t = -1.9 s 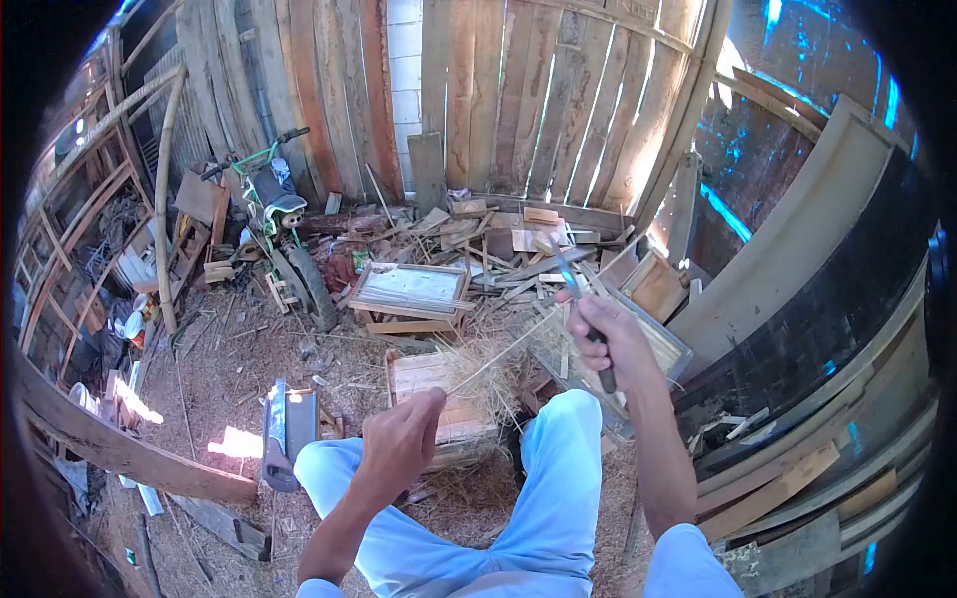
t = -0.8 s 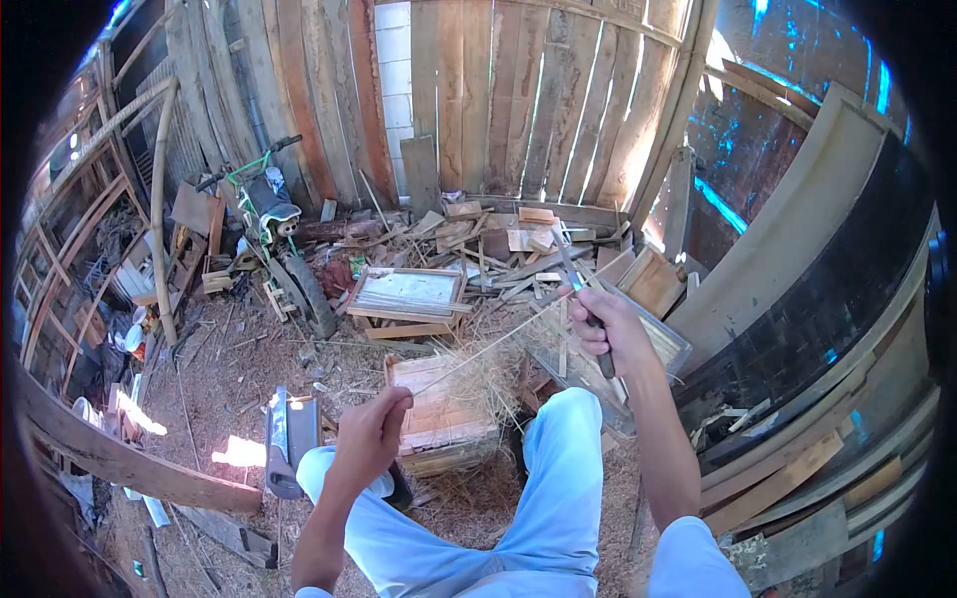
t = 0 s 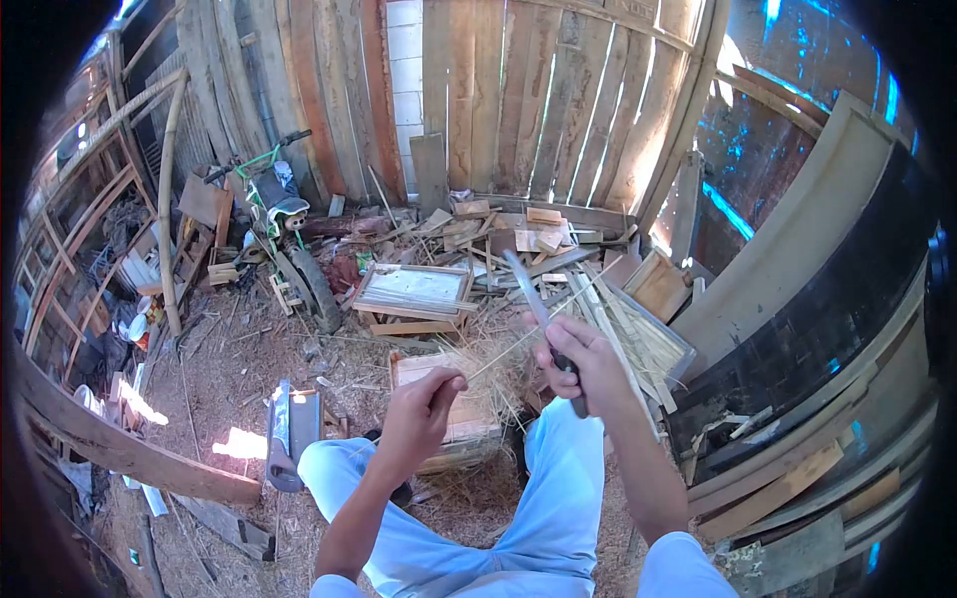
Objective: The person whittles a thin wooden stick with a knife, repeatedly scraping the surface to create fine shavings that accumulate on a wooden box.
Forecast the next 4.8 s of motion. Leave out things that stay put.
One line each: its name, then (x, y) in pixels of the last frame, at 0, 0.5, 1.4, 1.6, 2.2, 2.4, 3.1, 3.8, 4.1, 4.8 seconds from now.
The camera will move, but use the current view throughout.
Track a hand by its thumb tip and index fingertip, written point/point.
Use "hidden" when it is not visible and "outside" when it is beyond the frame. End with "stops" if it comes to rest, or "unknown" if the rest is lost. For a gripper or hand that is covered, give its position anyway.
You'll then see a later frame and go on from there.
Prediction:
knife with dark handle: (549, 333) (577, 327) (611, 315) (622, 308) (574, 334) (526, 369) (600, 336) (556, 385) (517, 420) (523, 428)
thin wooden stick: (538, 327) (536, 338) (536, 348) (540, 343) (549, 340) (545, 346) (560, 371) (567, 366) (576, 368) (605, 352)
left hand: (459, 382)/(458, 381) (446, 398)/(441, 392) (432, 408)/(430, 401) (435, 403)/(432, 397) (455, 409)/(455, 402) (478, 401)/(477, 393) (481, 436)/(482, 433) (482, 448)/(485, 442) (496, 450)/(496, 445) (498, 444)/(500, 439)
right hand: (552, 327)/(527, 320) (582, 315)/(558, 312) (617, 303)/(594, 300) (627, 301)/(602, 293) (583, 323)/(561, 312) (539, 364)/(516, 355) (607, 336)/(581, 330) (562, 386)/(536, 380) (525, 416)/(500, 429) (532, 427)/(499, 412)

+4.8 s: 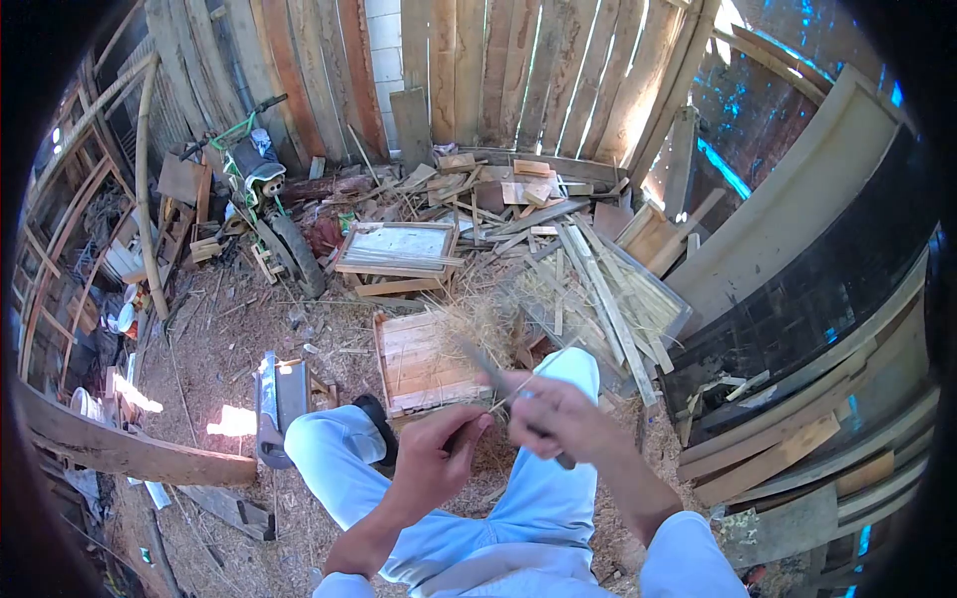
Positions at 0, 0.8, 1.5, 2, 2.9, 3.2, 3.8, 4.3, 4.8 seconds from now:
knife with dark handle: (511, 398) (508, 404) (549, 350) (507, 403) (591, 310) (526, 363) (533, 355) (629, 297) (510, 362)
thin wooden stick: (601, 311) (585, 311) (581, 293) (567, 315) (556, 312) (589, 291) (596, 310) (581, 322) (616, 268)
left hand: (485, 416)/(486, 409) (482, 420)/(491, 431) (477, 406)/(484, 427) (478, 407)/(488, 428) (450, 397)/(457, 414) (452, 395)/(459, 407) (449, 403)/(456, 417) (430, 407)/(434, 425) (476, 370)/(486, 375)
right hand: (521, 397)/(485, 379) (516, 408)/(484, 402) (552, 350)/(526, 339) (512, 409)/(485, 404) (586, 309)/(562, 296) (540, 353)/(511, 341) (540, 349)/(510, 360) (632, 281)/(607, 299) (516, 359)/(485, 355)

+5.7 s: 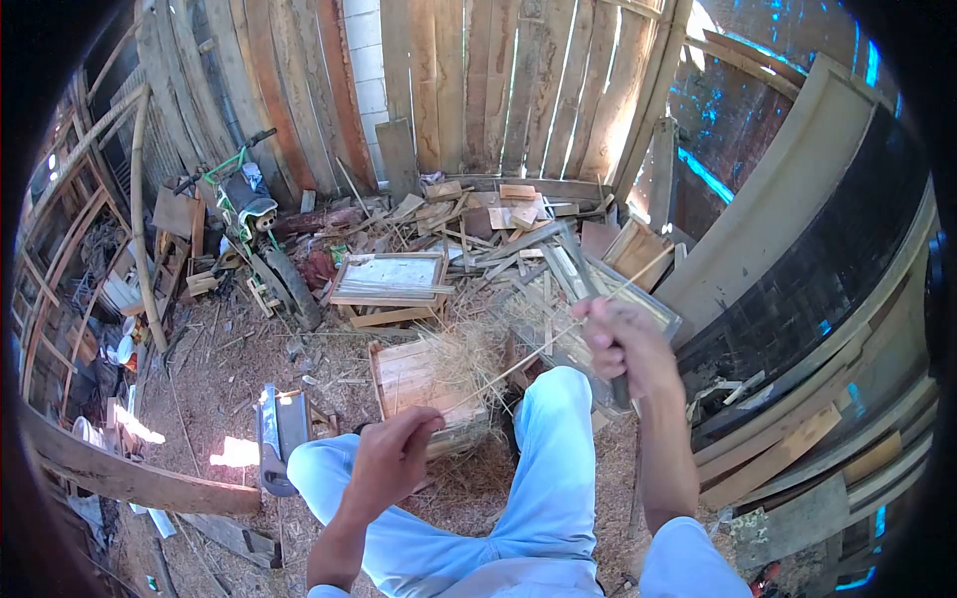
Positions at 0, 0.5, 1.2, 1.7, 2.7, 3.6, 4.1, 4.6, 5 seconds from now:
knife with dark handle: (597, 306) (512, 372) (614, 301) (560, 339) (519, 368) (663, 299) (576, 317) (493, 410) (552, 330)
thin wooden stick: (559, 335) (577, 310) (536, 333) (561, 329) (572, 328) (510, 344) (548, 334) (502, 397) (447, 409)
left hand: (436, 424)/(440, 416) (461, 407)/(463, 397) (401, 416)/(404, 407) (431, 414)/(438, 409) (427, 417)/(431, 411) (363, 427)/(365, 428) (413, 433)/(415, 428) (455, 458)/(454, 452) (423, 465)/(421, 463)
right hand: (600, 296)/(579, 312) (516, 363)/(487, 366) (615, 286)/(593, 286) (561, 334)/(535, 339) (526, 369)/(493, 360) (669, 285)/(641, 279) (580, 312)/(552, 306) (497, 407)/(473, 417) (554, 323)/(533, 324)

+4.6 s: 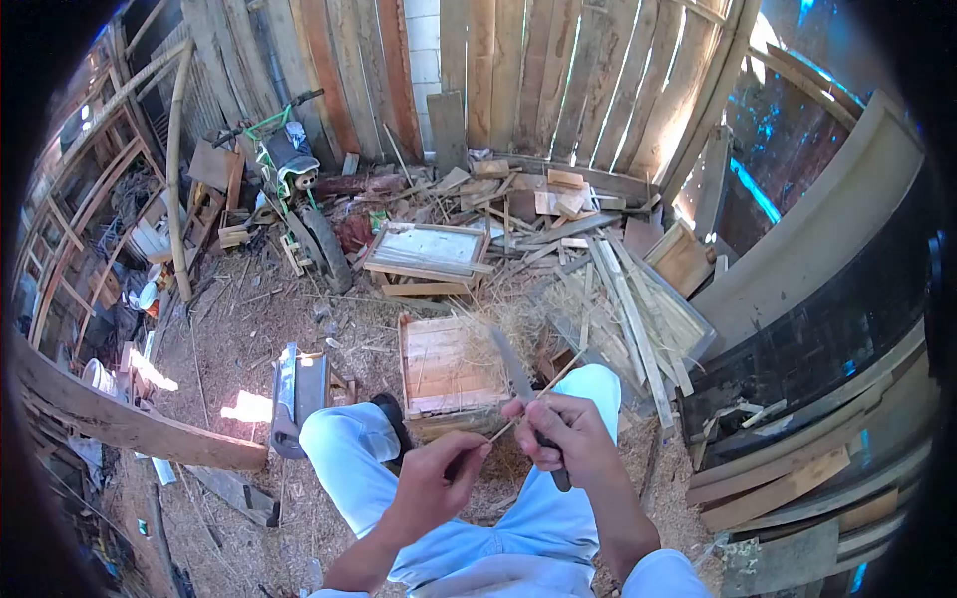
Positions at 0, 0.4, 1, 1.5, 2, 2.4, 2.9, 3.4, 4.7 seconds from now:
knife with dark handle: (531, 405) (600, 329) (496, 407) (485, 437) (494, 429) (559, 363) (523, 385) (527, 358) (494, 409)
thin wooden stick: (541, 393) (479, 396) (495, 399) (506, 422) (510, 420) (508, 424) (510, 413) (496, 404) (501, 404)
left hand: (482, 449)/(482, 444) (446, 451)/(443, 449) (463, 452)/(458, 446) (475, 457)/(471, 448) (484, 459)/(479, 450) (472, 468)/(467, 461) (472, 461)/(466, 454) (452, 460)/(449, 457) (452, 460)/(465, 472)
right hand: (536, 403)/(509, 410) (603, 321)/(581, 319) (497, 405)/(475, 403) (489, 434)/(466, 436) (498, 426)/(484, 439) (560, 358)/(541, 372) (527, 380)/(504, 395) (528, 353)/(502, 367) (496, 409)/(481, 420)

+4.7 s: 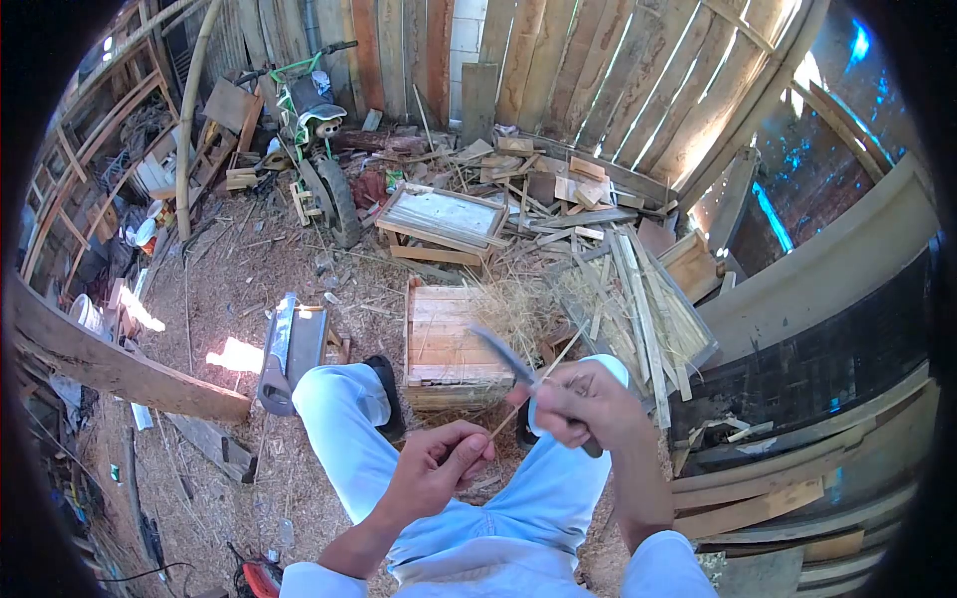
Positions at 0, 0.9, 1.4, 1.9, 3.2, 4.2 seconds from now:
knife with dark handle: (537, 387) (559, 358) (522, 404) (604, 296) (611, 335) (594, 353)
thin wooden stick: (538, 383) (544, 365) (553, 360) (522, 364) (531, 375) (539, 384)
left hand: (481, 437)/(491, 451) (484, 442)/(494, 441) (484, 430)/(493, 438) (454, 439)/(463, 448) (458, 446)/(468, 456) (463, 458)/(473, 464)
right hand: (543, 388)/(517, 397) (568, 357)/(540, 352) (528, 398)/(501, 406) (606, 283)/(577, 287) (621, 321)/(582, 303) (601, 358)/(562, 335)

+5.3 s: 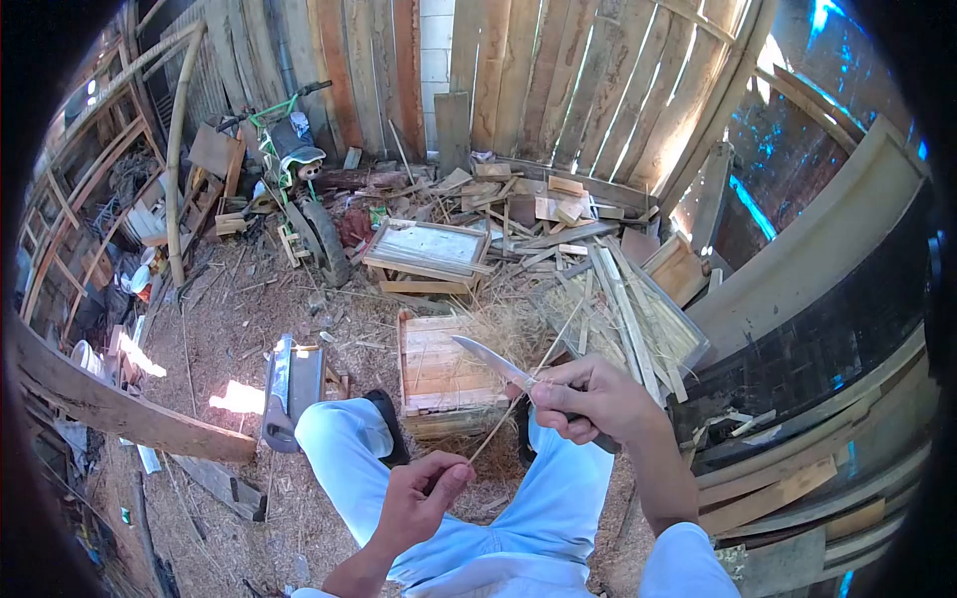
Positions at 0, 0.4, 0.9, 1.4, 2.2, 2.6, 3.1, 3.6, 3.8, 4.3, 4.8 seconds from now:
knife with dark handle: (534, 389) (555, 348) (584, 276) (502, 393) (555, 341) (532, 355) (559, 334) (537, 364) (496, 426) (536, 366) (611, 303)
thin wooden stick: (523, 390) (520, 386) (459, 377) (496, 373) (513, 395) (490, 361) (509, 378) (515, 380) (526, 366) (519, 376) (512, 371)
left hand: (464, 468)/(470, 467) (467, 460)/(472, 467) (422, 452)/(430, 459) (444, 449)/(456, 462) (457, 463)/(464, 474) (443, 441)/(453, 449) (449, 453)/(457, 460) (456, 458)/(461, 476) (458, 450)/(463, 468) (464, 455)/(465, 473) (453, 443)/(460, 460)
right hand: (538, 388)/(514, 392) (560, 342)/(552, 358) (587, 254)/(572, 252) (503, 398)/(477, 396) (562, 336)/(537, 346) (536, 357)/(514, 352) (561, 329)/(531, 326) (537, 368)/(504, 370) (502, 424)/(472, 422) (542, 367)/(515, 371) (609, 291)/(581, 284)

